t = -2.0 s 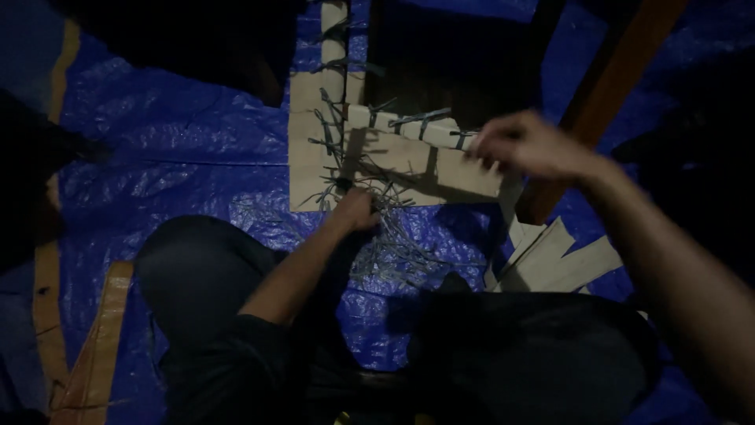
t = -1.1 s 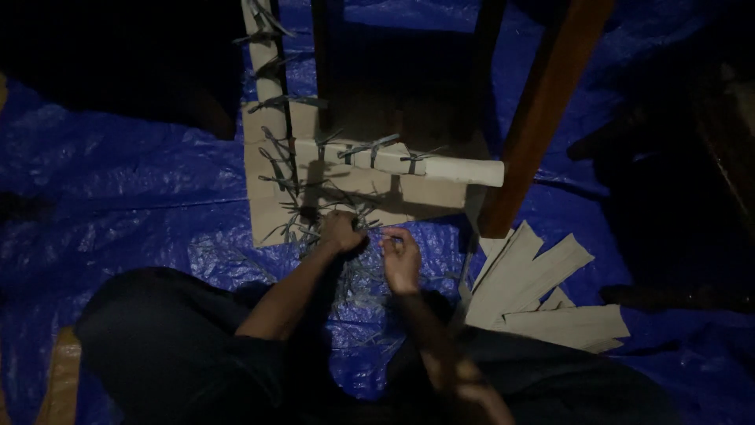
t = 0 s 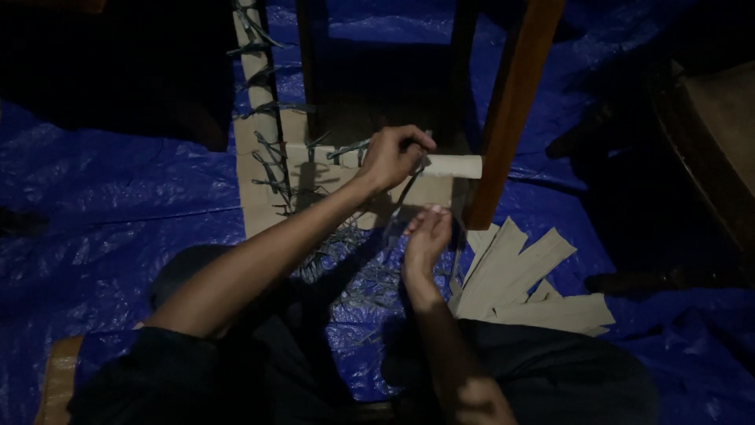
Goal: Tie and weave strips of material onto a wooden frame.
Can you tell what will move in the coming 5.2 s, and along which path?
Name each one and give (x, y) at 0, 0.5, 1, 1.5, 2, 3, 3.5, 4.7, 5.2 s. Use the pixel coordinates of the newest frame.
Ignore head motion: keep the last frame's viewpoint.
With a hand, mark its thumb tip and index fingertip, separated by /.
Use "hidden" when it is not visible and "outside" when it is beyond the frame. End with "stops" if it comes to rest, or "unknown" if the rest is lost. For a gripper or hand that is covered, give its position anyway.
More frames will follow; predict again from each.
grey plastic tie strip: (408, 191) (440, 174) (425, 189) (426, 183) (422, 178) (420, 173) (428, 160) (421, 169) (423, 163)
left hand: (424, 148)/(433, 147) (434, 155)/(442, 152) (423, 157)/(429, 145) (422, 170)/(425, 153) (421, 172)/(422, 154) (421, 156)/(420, 149) (415, 177)/(419, 168) (412, 140)/(415, 138) (418, 148)/(420, 141)
right hand: (435, 206)/(426, 209) (421, 192)/(446, 178) (425, 219)/(424, 207) (426, 184)/(422, 185) (439, 163)/(425, 165) (418, 182)/(411, 190) (438, 131)/(434, 151) (419, 185)/(410, 195) (433, 161)/(442, 161)

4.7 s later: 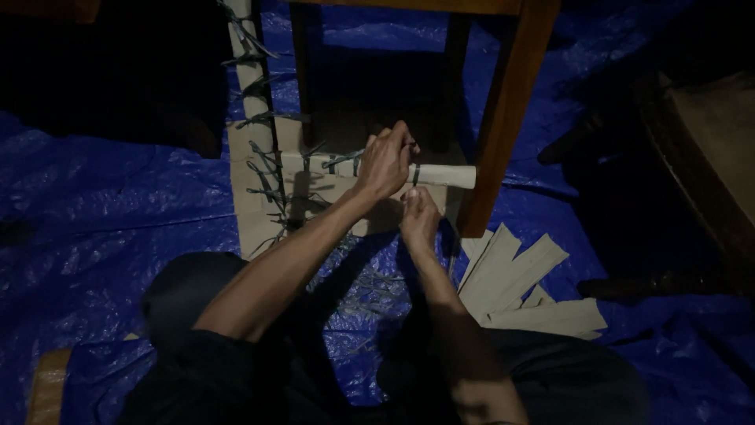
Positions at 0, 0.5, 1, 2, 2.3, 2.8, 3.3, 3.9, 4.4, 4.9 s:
left hand: (408, 145)/(410, 143) (414, 153)/(416, 147) (421, 157)/(418, 150) (416, 158)/(414, 149) (419, 176)/(412, 164) (399, 199)/(392, 197) (404, 190)/(410, 199) (396, 184)/(402, 187) (408, 186)/(406, 188) (412, 204)/(417, 210)
right hand: (414, 189)/(406, 199) (429, 167)/(437, 166) (427, 149)/(430, 148) (430, 145)/(422, 156) (422, 153)/(424, 155) (420, 160)/(422, 159) (422, 154)/(419, 159) (412, 159)/(417, 155) (423, 146)/(418, 147) (426, 124)/(421, 134)

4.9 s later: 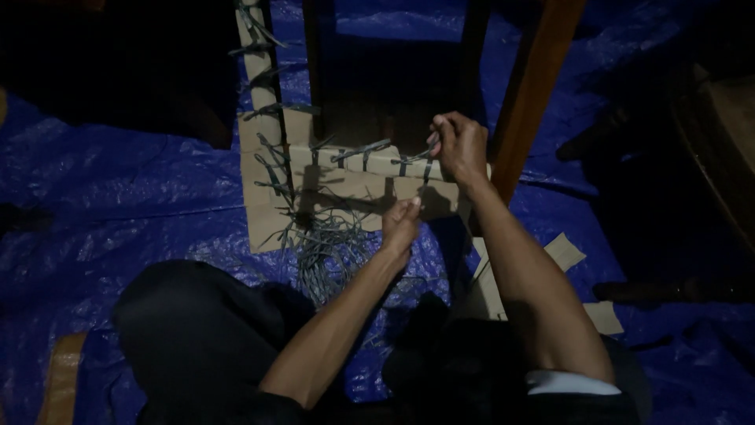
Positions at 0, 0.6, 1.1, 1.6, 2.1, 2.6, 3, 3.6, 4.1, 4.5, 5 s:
grey plastic tie strip: (427, 171) (422, 165) (431, 154) (427, 160) (432, 156) (431, 165) (432, 163) (431, 167) (435, 168) (433, 167) (428, 167)
left hand: (418, 200)/(423, 206) (418, 173)/(410, 176) (424, 145)/(424, 144) (426, 144)/(420, 143) (430, 167)/(421, 163) (442, 156)/(432, 151) (415, 156)/(434, 139) (423, 156)/(428, 150) (433, 156)/(423, 151) (435, 151)/(425, 153) (424, 139)/(419, 136)
right hand: (436, 119)/(430, 130) (437, 155)/(438, 153) (445, 139)/(441, 139) (428, 166)/(429, 163) (434, 152)/(435, 160) (435, 159)/(428, 149) (439, 150)/(431, 152) (432, 159)/(435, 153) (442, 171)/(445, 159) (438, 164)/(443, 158) (426, 185)/(429, 187)

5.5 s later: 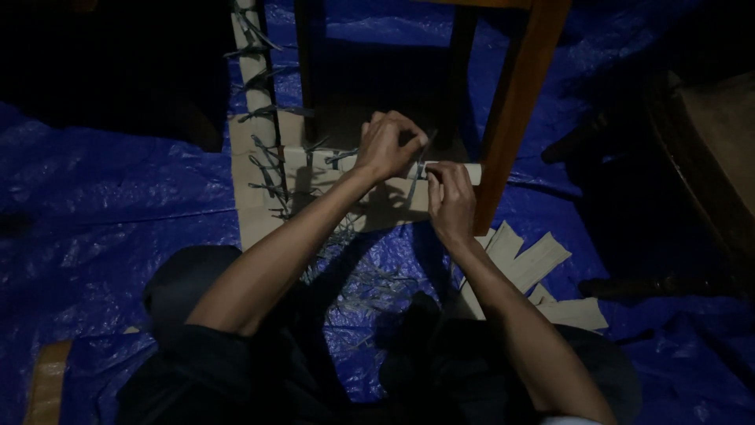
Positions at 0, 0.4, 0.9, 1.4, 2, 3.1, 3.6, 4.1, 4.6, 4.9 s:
left hand: (421, 139)/(417, 137) (413, 155)/(411, 146) (421, 162)/(416, 156) (421, 155)/(416, 151) (416, 165)/(420, 154) (405, 157)/(418, 152) (414, 168)/(416, 158) (414, 171)/(413, 162) stops
right hand: (432, 174)/(430, 167) (430, 196)/(425, 176) (425, 187)/(419, 171) (423, 185)/(416, 176) (427, 167)/(430, 167) (418, 169)/(423, 167) (426, 170)/(424, 171) stops

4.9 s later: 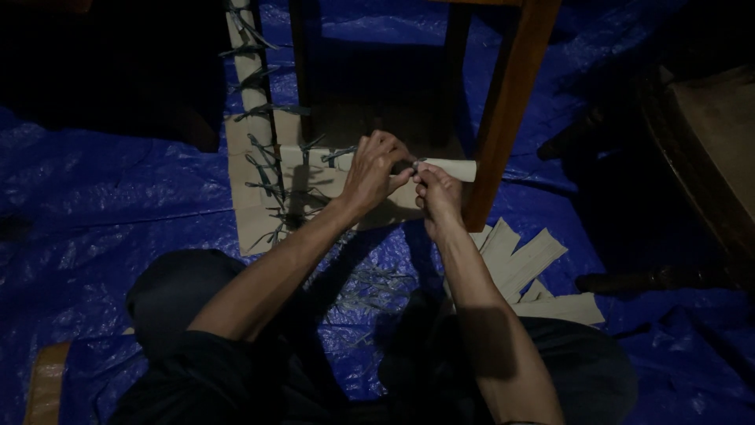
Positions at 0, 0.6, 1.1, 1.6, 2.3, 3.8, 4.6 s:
small bunch of grey plastic strips: hidden hidden hidden hidden hidden (385, 218) (354, 231)
left hand: (407, 169)/(406, 157) (408, 168)/(406, 160) (405, 165)/(403, 155) (409, 173)/(409, 158) (329, 162)/(331, 141) (355, 259)/(348, 252) (351, 213)/(354, 216)
right hand: (422, 170)/(417, 167) (422, 168)/(421, 172) (425, 179)/(424, 183) (418, 184)/(414, 186) (443, 374)/(438, 353) (385, 226)/(383, 223) (352, 249)/(354, 243)

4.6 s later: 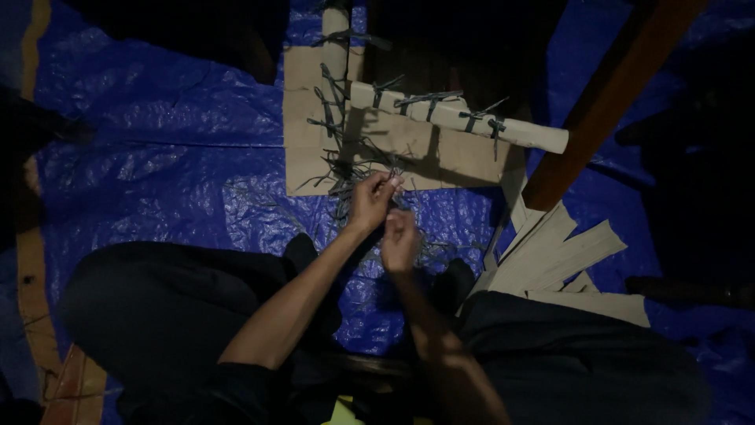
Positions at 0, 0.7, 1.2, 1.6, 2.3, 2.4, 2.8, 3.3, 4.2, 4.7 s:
small bunch of grey plastic strips: (395, 201) (388, 202) (403, 221) (410, 228) (454, 193) (455, 191) (407, 187) (442, 174) (415, 192) (415, 198)
left hand: (396, 181)/(398, 184) (382, 169)/(391, 174) (384, 220)/(391, 228) (383, 248)/(388, 251) (369, 201)/(374, 202) (373, 193)/(377, 198) (403, 181)/(413, 182) (437, 167)/(439, 160) (395, 177)/(394, 167) (387, 214)/(390, 208)
right hand: (391, 218)/(394, 213) (410, 200)/(396, 194) (432, 179)/(418, 173) (441, 179)/(427, 180) (457, 181)/(443, 184) (455, 185)/(445, 188) (415, 188)/(411, 186) (450, 176)/(435, 181) (443, 203)/(430, 207) (440, 178)/(429, 178)

